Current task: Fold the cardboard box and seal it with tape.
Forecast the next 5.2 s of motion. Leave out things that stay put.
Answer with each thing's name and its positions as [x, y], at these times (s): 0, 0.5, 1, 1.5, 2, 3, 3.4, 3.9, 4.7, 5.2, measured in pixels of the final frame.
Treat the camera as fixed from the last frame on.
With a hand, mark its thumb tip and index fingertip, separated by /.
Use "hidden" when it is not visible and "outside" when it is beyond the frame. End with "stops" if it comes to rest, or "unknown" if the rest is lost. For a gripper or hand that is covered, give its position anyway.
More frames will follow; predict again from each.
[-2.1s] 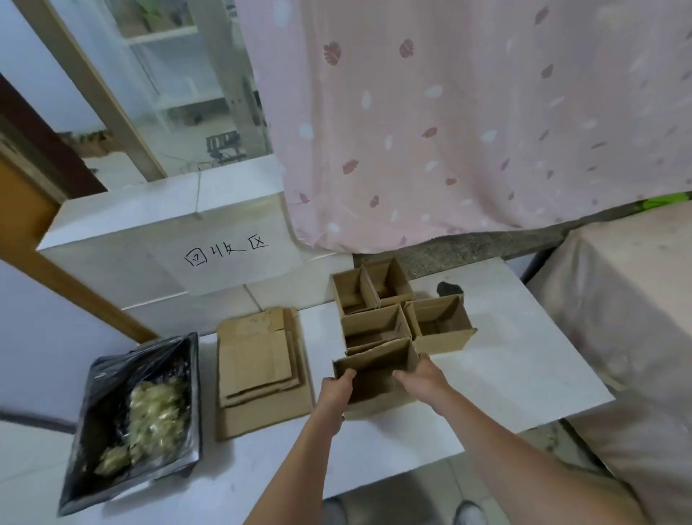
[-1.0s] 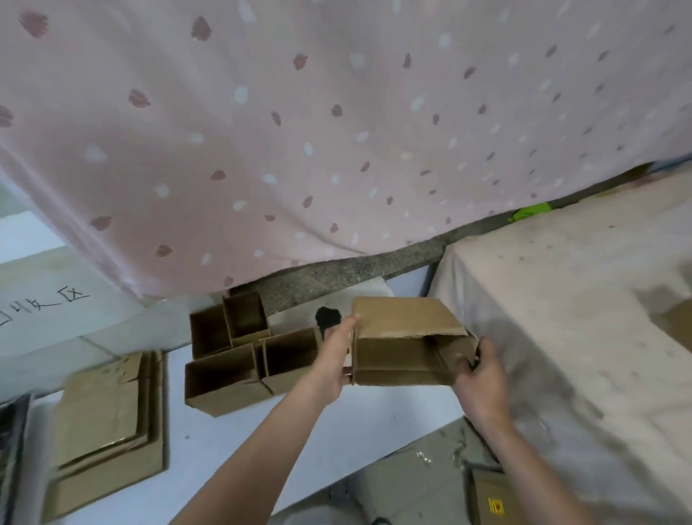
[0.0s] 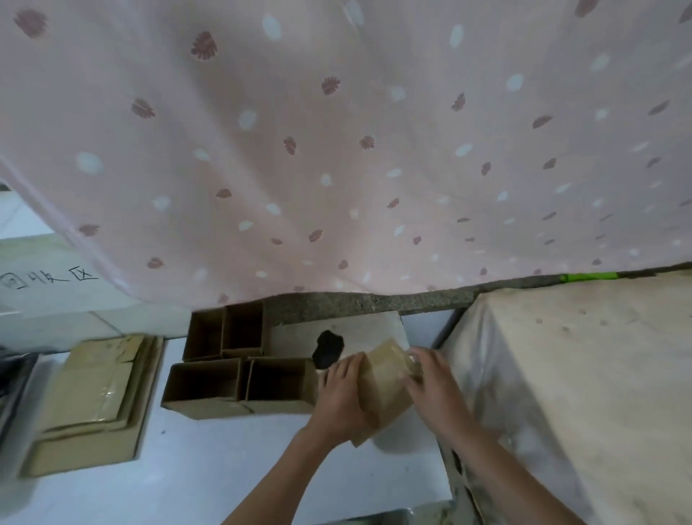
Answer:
brown cardboard box: [381, 390] [384, 414] [379, 413] [365, 409] [369, 408] [373, 408] [377, 413] [372, 410] stops
left hand: [382, 414]/[360, 350] [371, 439]/[363, 379] [386, 426]/[345, 371] [380, 426]/[342, 380] [379, 425]/[340, 380] [380, 426]/[343, 382] [382, 431]/[338, 383] [382, 428]/[338, 385] [378, 423]/[338, 383] [378, 422]/[338, 383]
right hand: [401, 376]/[405, 352] [384, 413]/[385, 390] [384, 397]/[383, 392] [351, 401]/[369, 370] [355, 398]/[362, 385] [362, 396]/[358, 384] [391, 378]/[393, 379] [369, 415]/[373, 371] [376, 403]/[375, 369] [372, 408]/[368, 402]

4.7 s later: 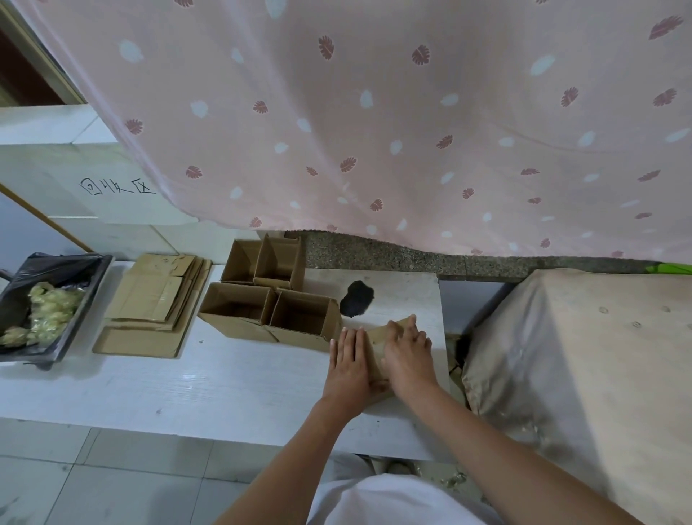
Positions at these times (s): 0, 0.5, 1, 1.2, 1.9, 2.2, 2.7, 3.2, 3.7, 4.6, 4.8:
brown cardboard box: [384, 355] [387, 354] [389, 357] [389, 355] [398, 353] [406, 344] [395, 345] [398, 345] [400, 342] [387, 350] [384, 350]
left hand: [389, 372]/[356, 326] [389, 370]/[357, 326] [393, 373]/[355, 324] [390, 374]/[352, 325] [397, 372]/[392, 310] [388, 375]/[374, 321] [374, 374]/[373, 321] [378, 371]/[356, 308] [378, 369]/[363, 306] [379, 374]/[352, 320] [378, 373]/[352, 320]
right hand: [391, 353]/[396, 320] [385, 356]/[383, 350] [427, 334]/[408, 328] [447, 313]/[436, 313] [423, 284]/[424, 289] [432, 268]/[426, 285] [416, 330]/[431, 300] [403, 366]/[403, 306] [432, 346]/[438, 314] [369, 341]/[401, 308] [377, 336]/[401, 308]

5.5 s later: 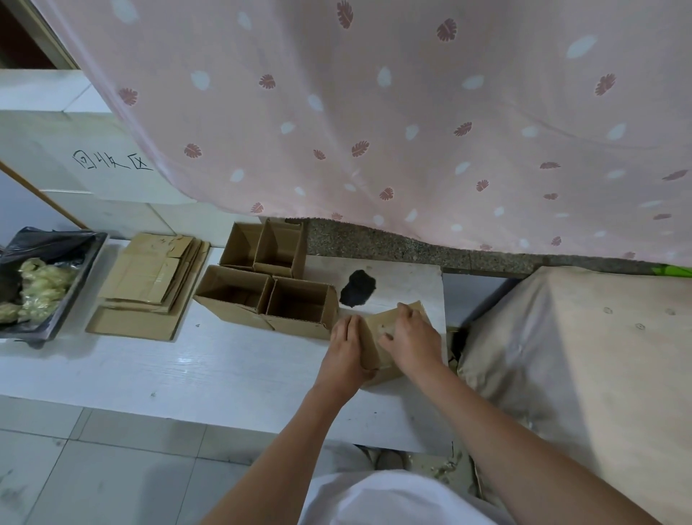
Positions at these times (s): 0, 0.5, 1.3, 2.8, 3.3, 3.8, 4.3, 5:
brown cardboard box: [385, 343] [389, 343] [390, 348] [395, 347] [381, 360] [387, 350] [405, 344] [396, 345]
strip of clear packing tape: hidden hidden hidden [410, 317] [412, 332] [422, 313] [413, 317] [423, 329]
left hand: [379, 368]/[354, 313] [380, 369]/[356, 314] [377, 371]/[354, 315] [377, 376]/[346, 319] [411, 372]/[403, 316] [390, 361]/[375, 308] [393, 371]/[379, 322] [371, 384]/[362, 320]
right hand: [385, 329]/[403, 307] [393, 327]/[402, 312] [395, 331]/[399, 341] [437, 308]/[412, 312] [440, 312]/[414, 324] [446, 293]/[421, 302] [419, 295]/[410, 320] [459, 318]/[444, 317]

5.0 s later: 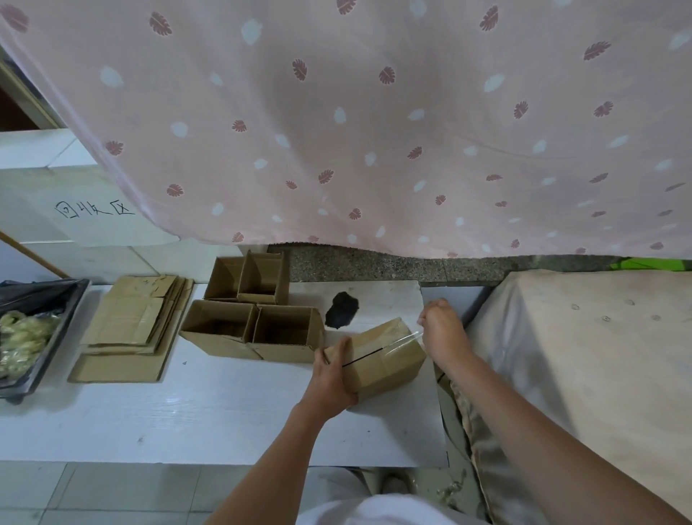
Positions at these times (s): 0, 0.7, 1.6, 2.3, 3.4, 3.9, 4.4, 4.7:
strip of clear packing tape: [404, 340] [401, 333] [399, 333] [400, 328] [408, 320] [412, 328] [407, 328] [411, 335]
left hand: [360, 399]/[346, 337] [385, 368]/[374, 334] [384, 368]/[372, 334] stops
right hand: [436, 325]/[422, 326] [401, 330]/[391, 332] [404, 327]/[399, 333] [387, 341]/[391, 330] [407, 327]/[416, 329] [409, 331]/[413, 326] [406, 347]/[393, 323] [400, 347]/[417, 333]

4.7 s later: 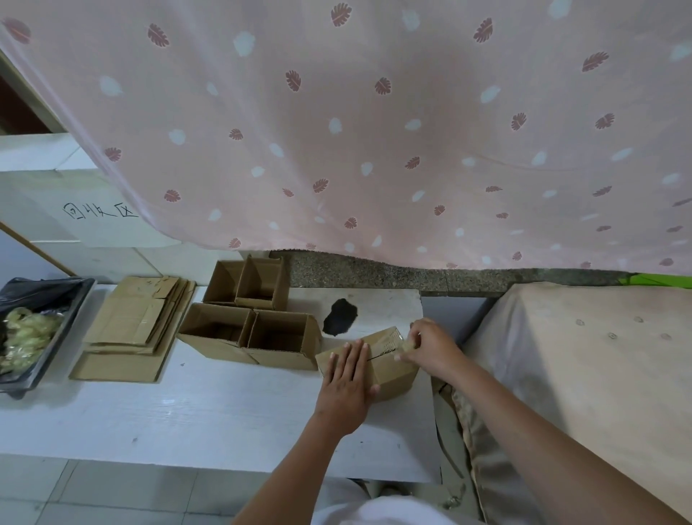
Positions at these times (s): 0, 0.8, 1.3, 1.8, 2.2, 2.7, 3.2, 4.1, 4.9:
brown cardboard box: [375, 365] [370, 373] [396, 358] [400, 371] [408, 376] [404, 372] [391, 359] [402, 363] [403, 361]
strip of clear packing tape: [404, 346] [427, 336] [421, 325] [403, 345] [398, 348] [393, 349] [405, 334] [410, 340] [284, 333]
left hand: [376, 381]/[362, 343] [368, 391]/[366, 340] [380, 391]/[353, 333] [391, 395]/[361, 330] [408, 392]/[371, 334] [405, 386]/[365, 332] [386, 373]/[347, 327] [392, 373]/[368, 329] [286, 368]/[267, 341]
right hand: [394, 358]/[411, 345] [419, 345]/[420, 347] [407, 328]/[410, 341] [391, 354]/[382, 332] [381, 346]/[394, 356] [383, 360]/[379, 346] [399, 332]/[402, 328] [407, 337]/[405, 330] [327, 320]/[317, 318]

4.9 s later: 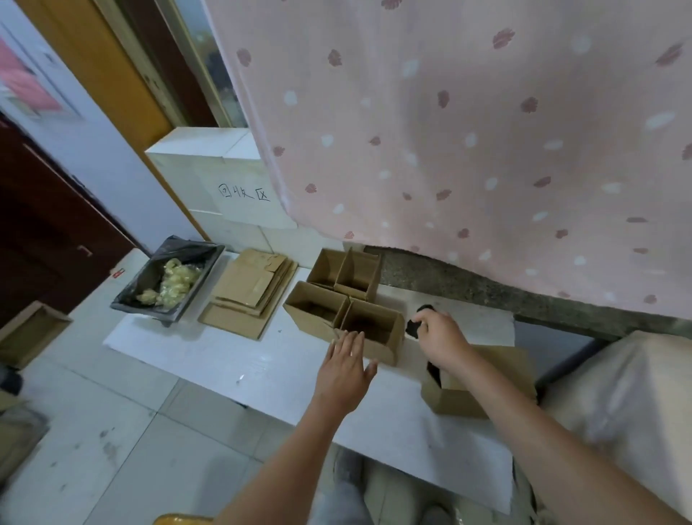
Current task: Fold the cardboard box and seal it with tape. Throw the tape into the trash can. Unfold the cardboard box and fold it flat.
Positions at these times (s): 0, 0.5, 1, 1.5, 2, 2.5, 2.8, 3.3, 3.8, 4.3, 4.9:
strip of clear packing tape: [378, 325] [312, 306] [232, 293] [196, 281] [164, 277] [162, 284] hidden hidden hidden hidden hidden
left hand: [376, 355]/[361, 327] [272, 331]/[264, 314] [205, 311]/[201, 297] [158, 298]/[155, 295] [134, 288]/[137, 283] [138, 287]/[145, 282] [135, 289]/[142, 283] [129, 286]/[134, 277] [189, 269]/[197, 252] [274, 293]/[284, 275] [337, 315]/[350, 297]
right hand: [421, 321]/[411, 317] [311, 306]/[313, 303] [231, 290]/[225, 294] [197, 277]/[192, 280] [164, 276]/[163, 279] [160, 290]/[164, 281] [162, 299]/[164, 300] [148, 281]/[164, 283] [203, 279]/[220, 266] [289, 295]/[317, 284] [350, 322]/[381, 317]

